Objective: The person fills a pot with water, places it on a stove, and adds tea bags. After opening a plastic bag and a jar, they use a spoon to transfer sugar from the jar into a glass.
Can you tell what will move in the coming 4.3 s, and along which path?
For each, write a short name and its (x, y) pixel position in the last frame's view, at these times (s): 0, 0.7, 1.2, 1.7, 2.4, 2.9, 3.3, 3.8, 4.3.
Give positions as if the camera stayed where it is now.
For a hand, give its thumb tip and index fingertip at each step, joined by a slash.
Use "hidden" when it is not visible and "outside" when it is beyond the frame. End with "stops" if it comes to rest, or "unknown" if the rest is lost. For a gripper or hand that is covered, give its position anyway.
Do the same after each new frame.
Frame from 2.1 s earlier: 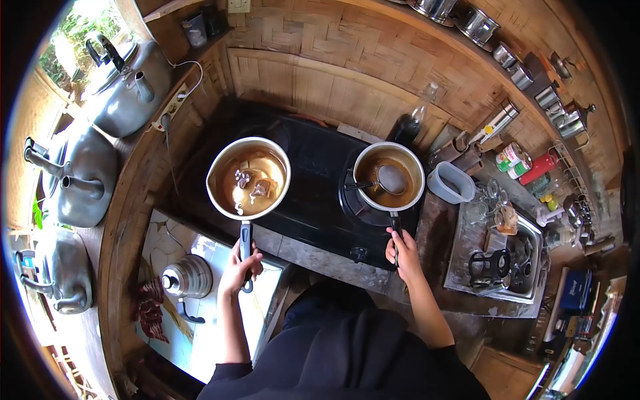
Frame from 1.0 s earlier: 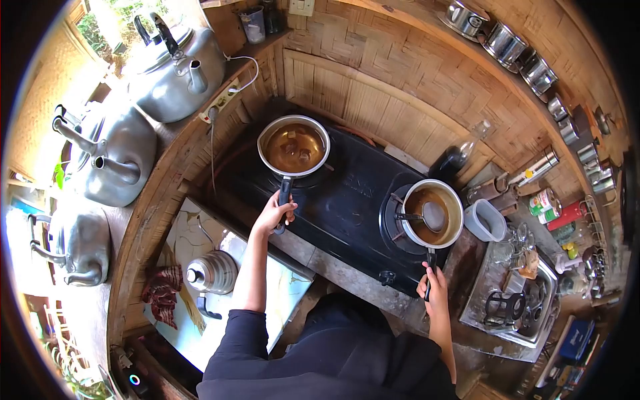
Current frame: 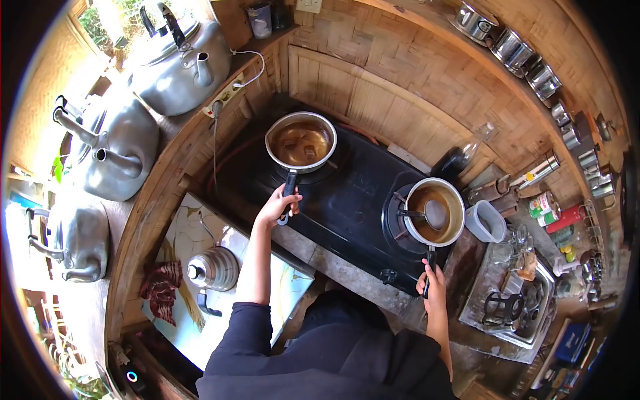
left hand: (301, 198)/(295, 192) (296, 196)/(292, 188) (296, 195)/(291, 188) (297, 195)/(292, 190) (270, 209)/(263, 207) (269, 211)/(263, 208) (270, 210)/(265, 208) (269, 208)/(264, 209) (268, 204)/(269, 211)
right hand: (427, 266)/(423, 262) (427, 266)/(422, 261) (427, 266)/(422, 261) (426, 266)/(422, 260) (426, 266)/(421, 260) (413, 247)/(416, 240) (300, 226)/(300, 223) (277, 197)/(269, 205) (276, 197)/(270, 207)

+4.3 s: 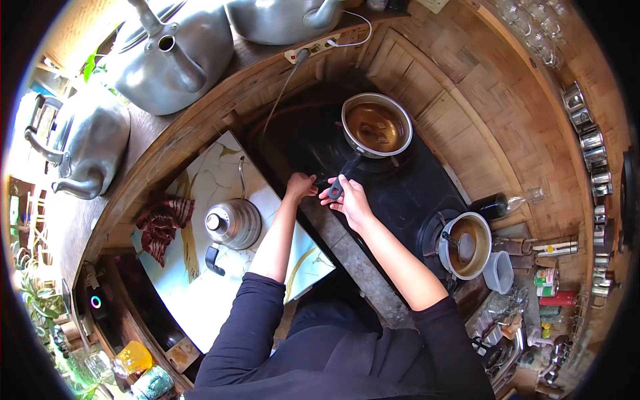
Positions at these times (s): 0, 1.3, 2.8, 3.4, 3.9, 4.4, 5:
metal saucepan with spout and black handle: (377, 125) (406, 139) hidden hidden hidden hidden hidden
left hand: (315, 175)/(312, 183) (340, 200)/(337, 222) outside outside outside outside outside
right hand: (342, 175)/(329, 182) (399, 282)/(390, 280) outside outside outside outside outside

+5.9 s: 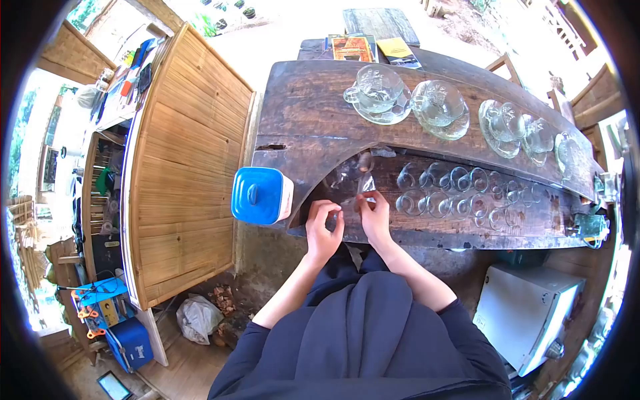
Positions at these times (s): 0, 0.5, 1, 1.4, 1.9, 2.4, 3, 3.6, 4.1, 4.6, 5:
large clear plastic bag: (345, 186) (348, 185) (347, 193) (350, 193) (347, 194) (355, 192) (367, 191) (357, 188) (355, 188) (359, 186) (360, 195)
metal spoon: (364, 168) (377, 173) stops
left hand: (341, 216)/(338, 208) (336, 213)/(333, 212) (333, 223)/(329, 222) (338, 225)/(334, 227) (337, 228)/(334, 229) (344, 224)/(341, 225) (362, 214)/(368, 191) (359, 215)/(361, 197) (356, 214)/(358, 199) (354, 214)/(360, 197) (355, 205)/(361, 190)
right hand: (359, 194)/(359, 197) (373, 204)/(375, 205) (361, 225)/(369, 218) (343, 224)/(354, 220) (347, 223)/(351, 229) (347, 225)/(376, 203) (354, 230)/(383, 213) (359, 220)/(371, 202) (365, 215)/(370, 204) (366, 219)/(369, 213) (375, 229)/(377, 227)

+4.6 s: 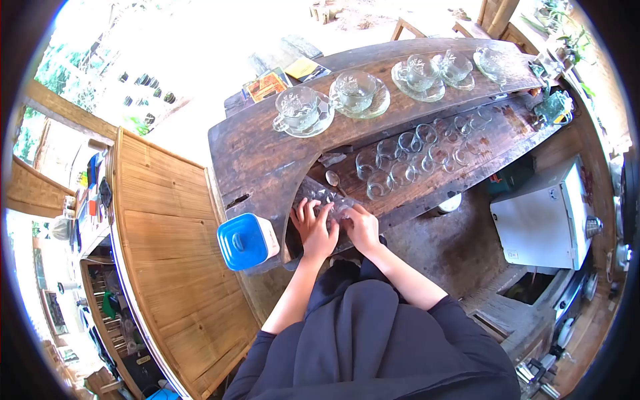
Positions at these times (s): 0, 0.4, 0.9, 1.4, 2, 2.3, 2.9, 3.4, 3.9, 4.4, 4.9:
small clear packet of dark tea: hidden hidden hidden hidden hidden hidden hidden hidden (341, 223) (336, 218) (391, 212)
left hand: (334, 221)/(331, 205) (331, 214)/(329, 198) (332, 216)/(329, 196) (343, 218)/(346, 207) (340, 215)/(340, 211) (330, 214)/(331, 209) (329, 206)/(329, 202) (341, 235)/(335, 224) (336, 241)/(324, 235) (329, 219)/(324, 218) (382, 209)/(377, 194)
right hand: (347, 220)/(347, 214) (359, 224)/(360, 221) (361, 227)/(361, 226) (361, 218)/(363, 216) (361, 223)/(361, 214) (356, 232)/(357, 229) (364, 244)/(362, 240) (356, 234)/(345, 226) (350, 221)/(345, 214) (347, 217)/(345, 209) (397, 229)/(398, 213)

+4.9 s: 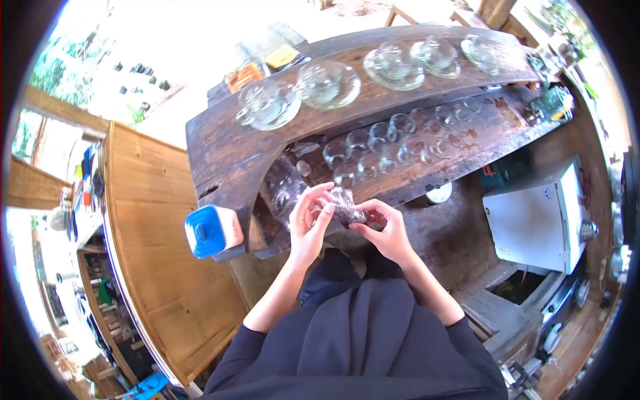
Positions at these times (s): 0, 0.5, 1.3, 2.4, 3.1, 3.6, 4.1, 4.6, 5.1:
small clear packet of dark tea: (345, 208) (522, 240) (578, 273) (583, 313) (596, 306) (594, 300) stops
left hand: (333, 204)/(329, 189) (523, 231)/(523, 227) (581, 267)/(582, 268) (585, 313)/(583, 314) (600, 300)/(599, 300) (601, 287)/(599, 287) unknown
right hand: (353, 225)/(355, 209) (520, 249)/(524, 236) (576, 280)/(576, 280) (581, 318)/(579, 319) (594, 312)/(592, 313) (595, 302)/(594, 305) stops

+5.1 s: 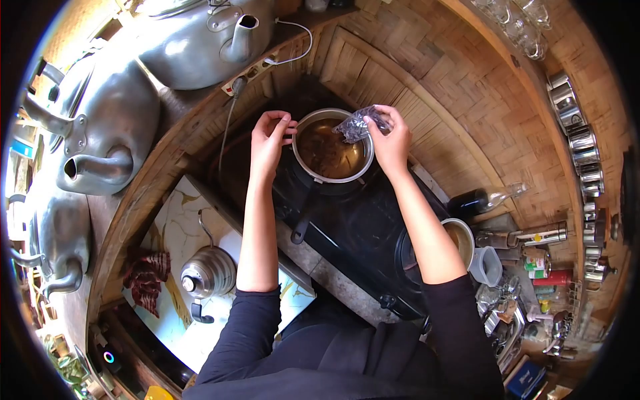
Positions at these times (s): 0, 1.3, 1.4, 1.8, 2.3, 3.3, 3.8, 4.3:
small clear packet of dark tea: (360, 124) (367, 128) (366, 134) (376, 134) (454, 230) outside outside outside
left hand: (287, 115)/(289, 115) (279, 128)/(282, 126) (277, 129)/(280, 126) (300, 135)/(301, 132) (477, 245)/(483, 209) outside outside outside
right hand: (368, 118)/(377, 108) (385, 122)/(393, 118) (384, 130)/(385, 129) (389, 137)/(385, 138) (469, 235)/(463, 226) outside outside outside

